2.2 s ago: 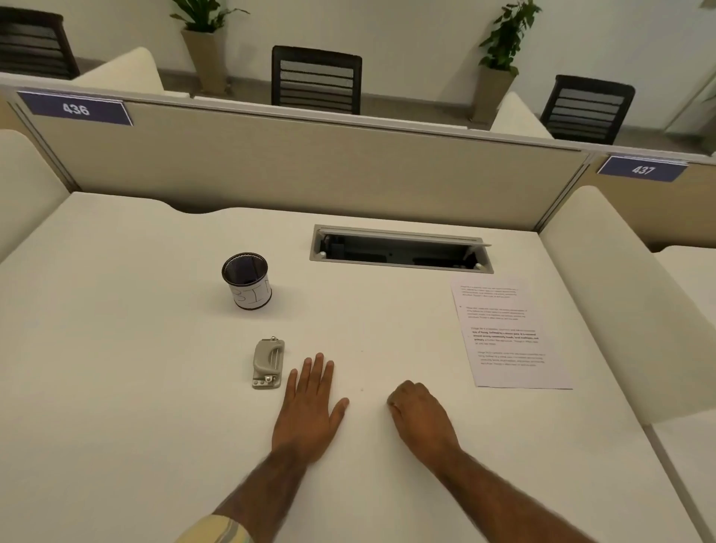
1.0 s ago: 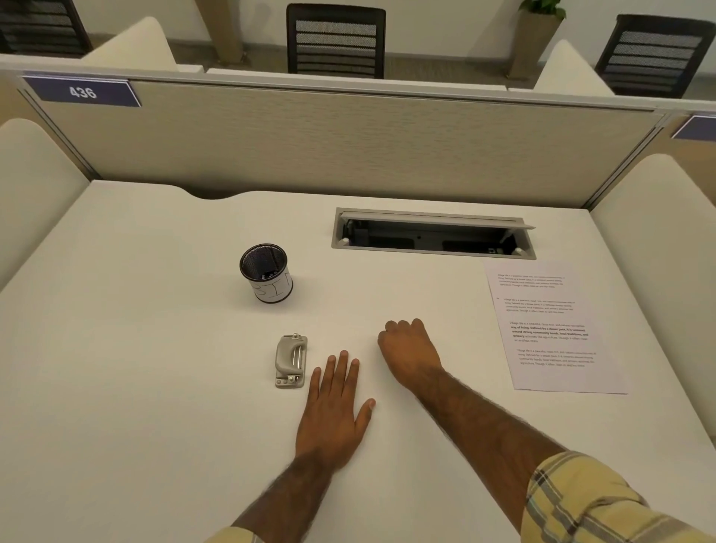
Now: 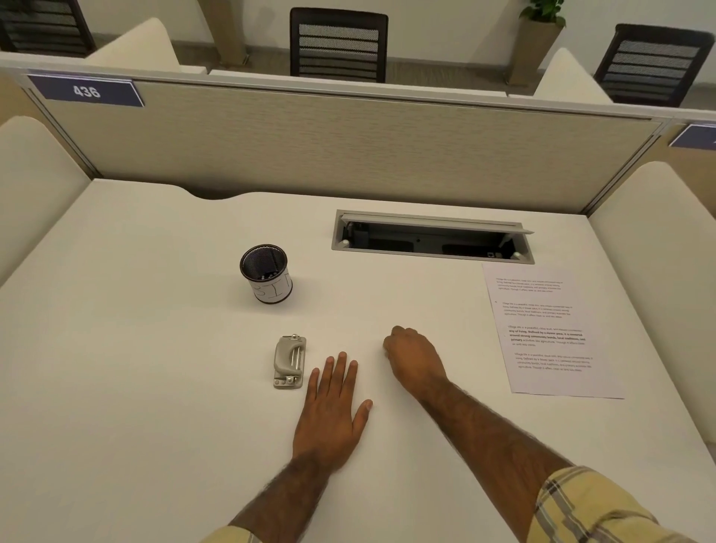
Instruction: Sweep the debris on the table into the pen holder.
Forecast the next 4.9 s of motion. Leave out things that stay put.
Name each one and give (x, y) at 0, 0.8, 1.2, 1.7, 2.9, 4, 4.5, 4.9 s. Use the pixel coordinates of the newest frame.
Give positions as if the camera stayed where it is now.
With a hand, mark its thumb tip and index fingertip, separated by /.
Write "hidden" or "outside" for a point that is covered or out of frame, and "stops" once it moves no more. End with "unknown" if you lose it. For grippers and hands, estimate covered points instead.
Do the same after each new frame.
tiny paper scrap: hidden hidden (384, 345) hidden (390, 345) (387, 335) (324, 275) (260, 251)
right hand: (397, 346)/(393, 348) (387, 345)/(384, 339) (403, 347)/(406, 345) (400, 355)/(389, 336) (397, 344)/(392, 346) (394, 335)/(395, 337) (323, 270)/(322, 275) (267, 246)/(266, 248)

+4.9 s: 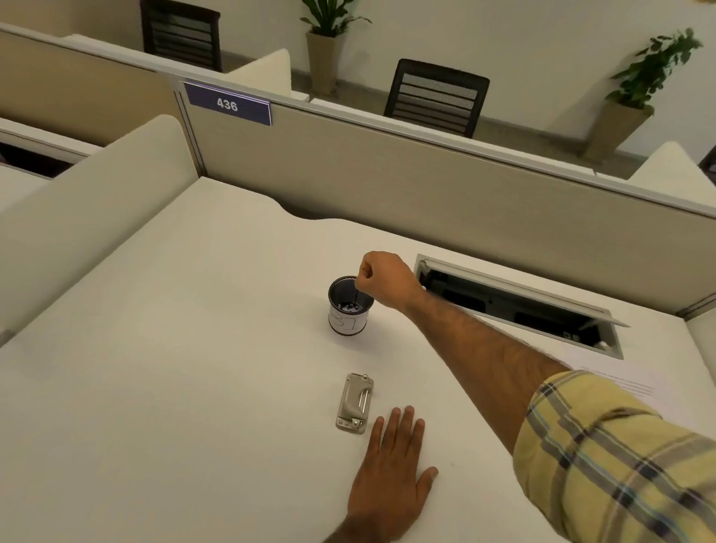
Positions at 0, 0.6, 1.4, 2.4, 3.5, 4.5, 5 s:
tiny paper scrap: hidden hidden hidden (454, 459) (425, 333) (357, 287) (356, 278)
right hand: (366, 282)/(365, 284) (361, 275)/(364, 280) (481, 447)/(464, 427) (490, 497)/(461, 452) (427, 330)/(425, 332) (362, 284)/(365, 287) (365, 279)/(360, 281)

